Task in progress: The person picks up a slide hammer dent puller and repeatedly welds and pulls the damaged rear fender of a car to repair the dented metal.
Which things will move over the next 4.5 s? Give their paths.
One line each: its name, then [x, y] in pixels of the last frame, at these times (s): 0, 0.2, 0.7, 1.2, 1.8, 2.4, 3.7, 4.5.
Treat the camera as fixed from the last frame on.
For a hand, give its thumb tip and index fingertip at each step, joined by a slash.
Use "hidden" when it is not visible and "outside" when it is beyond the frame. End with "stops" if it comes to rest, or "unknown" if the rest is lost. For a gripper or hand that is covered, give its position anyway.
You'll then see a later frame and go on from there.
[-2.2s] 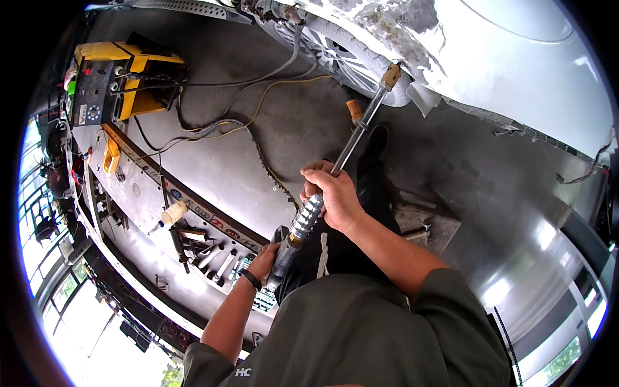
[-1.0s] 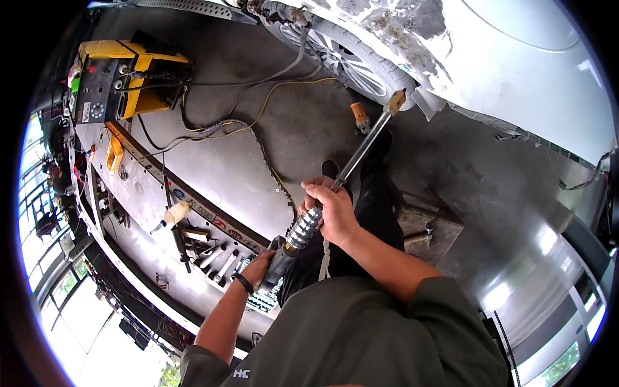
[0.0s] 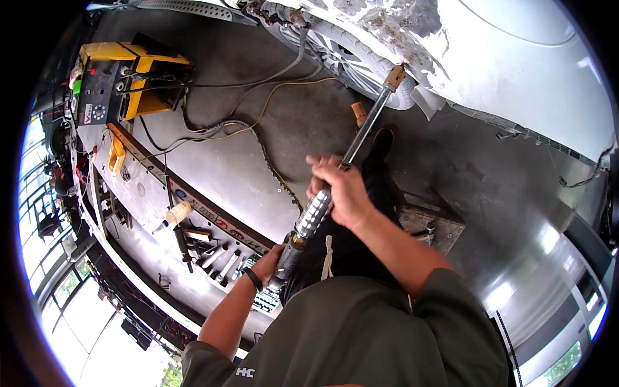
chrome slide hammer dent puller: [340, 171] [337, 177] [342, 170] [342, 172] [338, 199] [345, 173] [340, 169] [362, 170]
left hand: [283, 246]/[294, 253] [280, 244]/[295, 253] [282, 245]/[295, 252] [284, 246]/[296, 251] [279, 259]/[289, 267] [286, 250]/[296, 248] [281, 247]/[294, 254] [307, 228]/[315, 236]
right hand: [320, 163]/[320, 164] [356, 105]/[344, 101] [329, 150]/[320, 142] [318, 173]/[312, 161] [305, 208]/[302, 208] [314, 177]/[325, 185] [334, 146]/[327, 143] [347, 155]/[350, 145]

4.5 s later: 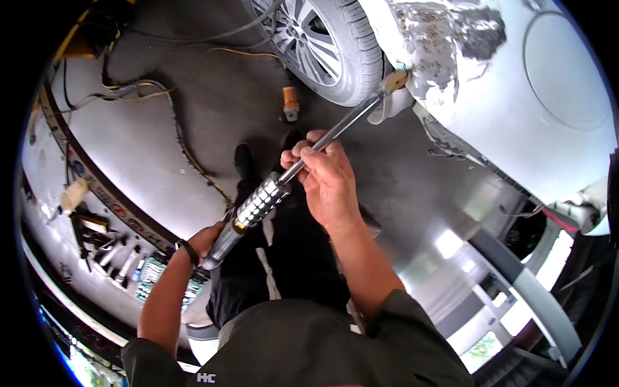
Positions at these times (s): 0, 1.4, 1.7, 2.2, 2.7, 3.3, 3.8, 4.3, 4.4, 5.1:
chrome slide hammer dent puller: [301, 165] [317, 174] [305, 173] [266, 197] [285, 169] [290, 173] [307, 174] [302, 177] stops
left hand: [219, 225]/[229, 234] [226, 251]/[227, 248] [213, 248]/[222, 249] [194, 267]/[205, 273] [206, 246]/[219, 255] [217, 255]/[225, 261] [208, 269]/[216, 275] [197, 271]/[209, 271] [198, 273]/[209, 272] [204, 267]/[216, 268]
right hand: [307, 149]/[308, 136] [316, 163]/[316, 151] [282, 175]/[279, 171] [243, 216]/[238, 214] [268, 184]/[266, 185] [274, 188]/[270, 186] [327, 148]/[317, 149] [359, 106]/[341, 102] [367, 101]/[345, 96] [280, 199]/[276, 199]

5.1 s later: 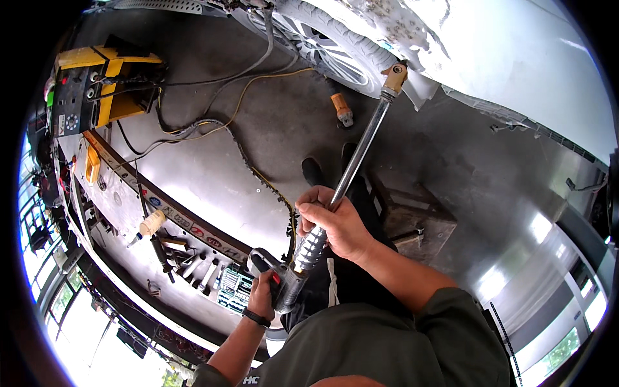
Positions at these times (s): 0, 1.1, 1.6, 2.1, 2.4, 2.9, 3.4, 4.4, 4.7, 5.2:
chrome slide hammer dent puller: [343, 187] [342, 187] [345, 190] [348, 187] [344, 184] [335, 204] [341, 186] stops
right hand: [303, 208]/[301, 208] [307, 201]/[304, 200] [309, 204]/[305, 203] [306, 205]/[304, 206] [315, 185]/[310, 187] [295, 222]/[293, 221] [298, 206]/[297, 206] [296, 205]/[295, 205] stops

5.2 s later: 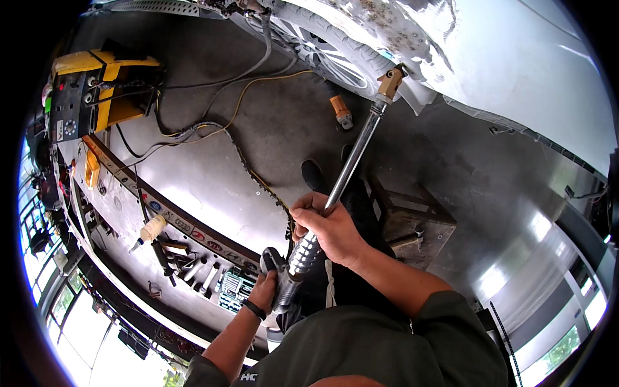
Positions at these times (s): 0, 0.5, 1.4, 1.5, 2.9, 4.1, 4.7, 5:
chrome slide hammer dent puller: [339, 189] [335, 193] [331, 190] [330, 189] [344, 196] [337, 190] [327, 187] [322, 185]
left hand: [275, 276]/[279, 275] [272, 272]/[284, 275] [266, 266]/[280, 271] [267, 266]/[281, 271] [267, 274]/[274, 277] [271, 274]/[283, 279] [261, 268]/[278, 275] [257, 264]/[273, 269]
right hand: [296, 213]/[293, 213] [322, 164]/[320, 169] [316, 158]/[307, 164] [316, 158]/[307, 164] [293, 212]/[290, 211] [287, 211]/[284, 210] [283, 208]/[281, 210] [298, 169]/[298, 171]

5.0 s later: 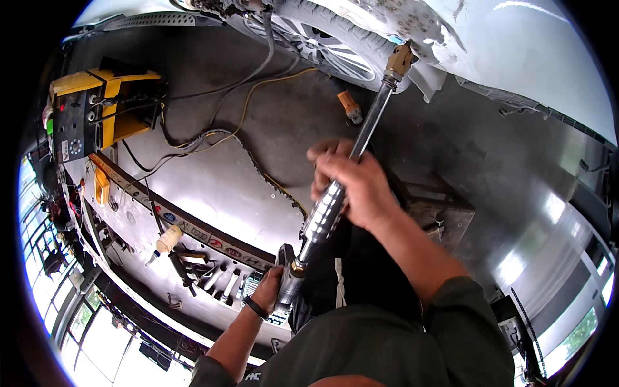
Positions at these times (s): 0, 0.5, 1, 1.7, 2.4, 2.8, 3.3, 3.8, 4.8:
chrome slide hammer dent puller: [343, 179] [343, 174] [343, 173] [332, 167] [338, 165] [332, 198] [346, 173] stops
left hand: [280, 266]/[297, 270] [269, 270]/[271, 265] [283, 254]/[296, 266] [283, 261]/[296, 267] [283, 263]/[298, 274] [285, 274]/[298, 281] [291, 269]/[307, 268] [294, 272]/[308, 278] [292, 280]/[298, 277]
right hand: [321, 163]/[321, 165] [303, 198]/[299, 194] [311, 198]/[318, 191] [302, 207]/[306, 189] [299, 170]/[300, 172] [288, 228]/[286, 223] [301, 201]/[302, 202] [301, 200]/[300, 199] [295, 209]/[294, 202]

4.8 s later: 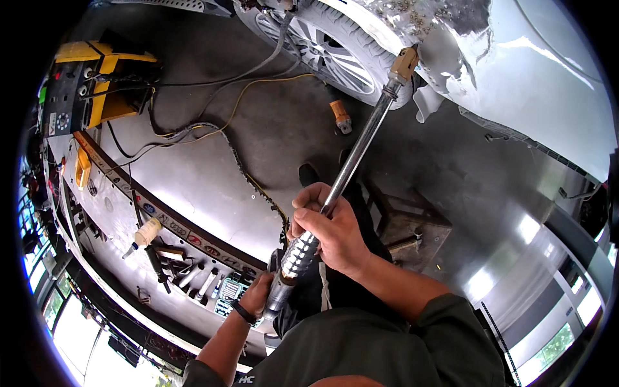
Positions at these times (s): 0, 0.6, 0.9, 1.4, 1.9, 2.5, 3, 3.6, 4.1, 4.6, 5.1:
chrome slide hammer dent puller: [339, 185] [333, 184] [330, 190] [333, 197] [334, 184] [322, 190] [323, 193] [326, 181] [320, 179] stops
left hand: [274, 284]/[279, 281] [268, 279]/[281, 281] [263, 283]/[277, 287] [258, 289]/[269, 293] [267, 288]/[279, 289] [241, 293]/[256, 291] [248, 302]/[251, 294] [252, 294]/[256, 294] [251, 294]/[259, 299] [248, 292]/[256, 298] [252, 299]/[250, 295]
right hand: [299, 213]/[297, 207] [297, 211]/[292, 206] [349, 109]/[325, 108] [295, 225]/[290, 224] [294, 215]/[293, 216] [354, 82]/[321, 81] [277, 230]/[270, 236] [283, 214]/[278, 221] [279, 213]/[272, 222] [277, 211]/[270, 219] [274, 209]/[266, 217]

